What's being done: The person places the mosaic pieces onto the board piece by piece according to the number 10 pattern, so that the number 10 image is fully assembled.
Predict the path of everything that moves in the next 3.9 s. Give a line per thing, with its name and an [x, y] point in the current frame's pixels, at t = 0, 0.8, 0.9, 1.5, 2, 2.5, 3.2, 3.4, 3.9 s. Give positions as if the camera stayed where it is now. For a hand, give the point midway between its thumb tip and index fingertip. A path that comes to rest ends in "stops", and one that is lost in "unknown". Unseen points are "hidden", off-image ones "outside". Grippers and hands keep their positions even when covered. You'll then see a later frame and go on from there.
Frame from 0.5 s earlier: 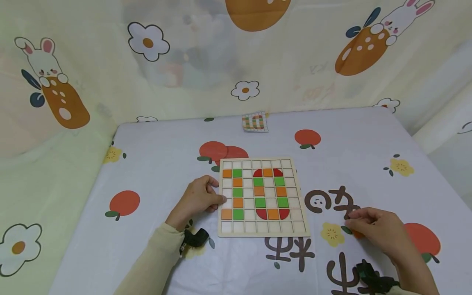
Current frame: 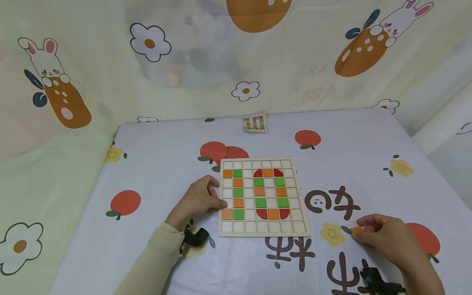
orange square mosaic tile: [357, 230] [349, 229] [347, 231] [327, 230] [305, 216] [264, 210] [251, 213] stops
right hand: [357, 226] [351, 224] [349, 223] [329, 226] [310, 211] [273, 206] [260, 208] stops

